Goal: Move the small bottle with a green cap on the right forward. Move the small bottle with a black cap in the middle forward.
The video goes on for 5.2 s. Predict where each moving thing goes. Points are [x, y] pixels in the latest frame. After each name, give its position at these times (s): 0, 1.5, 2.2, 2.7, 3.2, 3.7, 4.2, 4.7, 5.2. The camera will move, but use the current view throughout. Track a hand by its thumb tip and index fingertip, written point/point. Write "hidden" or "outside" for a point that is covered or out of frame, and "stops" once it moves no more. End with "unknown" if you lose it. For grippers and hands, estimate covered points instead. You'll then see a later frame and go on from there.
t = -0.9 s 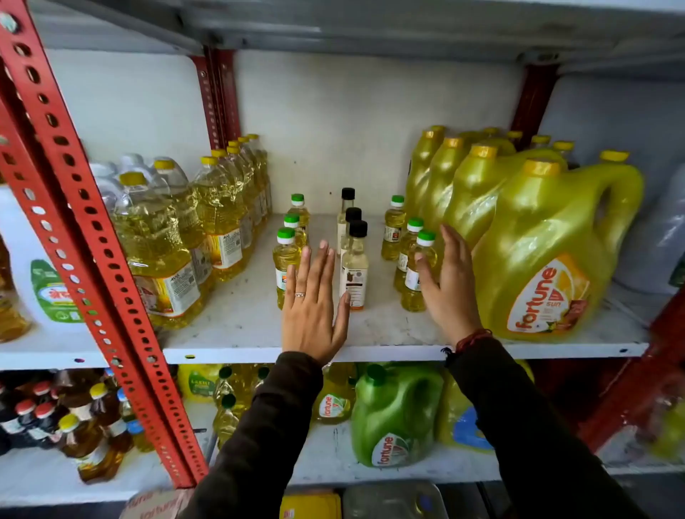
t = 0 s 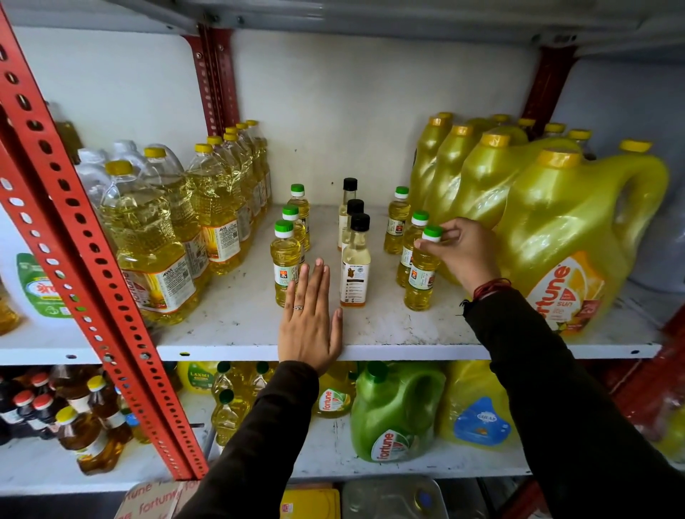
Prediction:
small oil bottle with green cap: [423, 271] [443, 296] [443, 293] [447, 289] stops
small clear bottle with black cap: [355, 264] [355, 264] [355, 264] [355, 264] [353, 265] [354, 268] [360, 295] [361, 296] [354, 283]
left hand: [337, 304]/[319, 265] [338, 304]/[316, 267] [333, 302]/[316, 264] [329, 303]/[313, 264] [331, 304]/[315, 265] [331, 302]/[315, 265] [331, 304]/[314, 266] [331, 304]/[315, 266] [319, 304]/[305, 265]
right hand: [413, 246]/[433, 232] [443, 269]/[452, 263] [441, 267]/[460, 251] [354, 241]/[367, 215] [336, 252]/[361, 244] [344, 251]/[352, 247] [351, 275]/[359, 270] [349, 278]/[367, 271] [341, 225]/[379, 193]

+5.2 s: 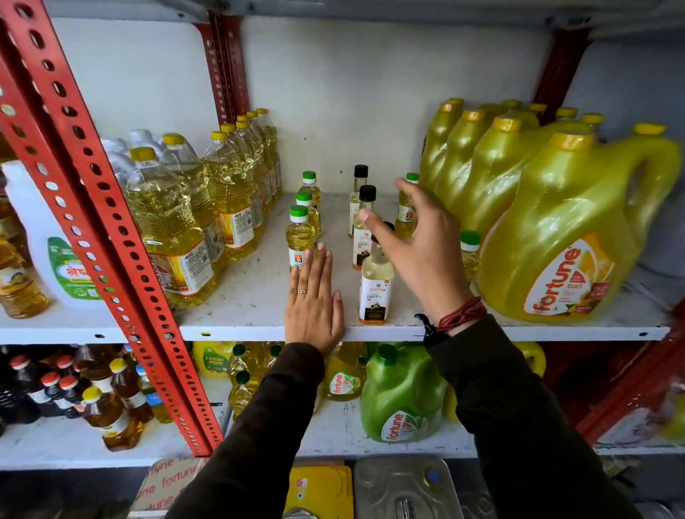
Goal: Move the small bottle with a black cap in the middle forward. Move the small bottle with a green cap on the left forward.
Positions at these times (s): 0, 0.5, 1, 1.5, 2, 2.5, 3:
small oil bottle with green cap: [300, 245] [300, 245] [296, 254] [297, 256] [298, 275] stops
left hand: [336, 289]/[323, 252] [267, 291]/[256, 254] stops
right hand: [362, 210]/[398, 179] [283, 219]/[297, 203] [273, 228]/[296, 219] [281, 232]/[295, 227] [286, 245]/[296, 241] [281, 249]/[294, 243] [276, 252]/[293, 247]

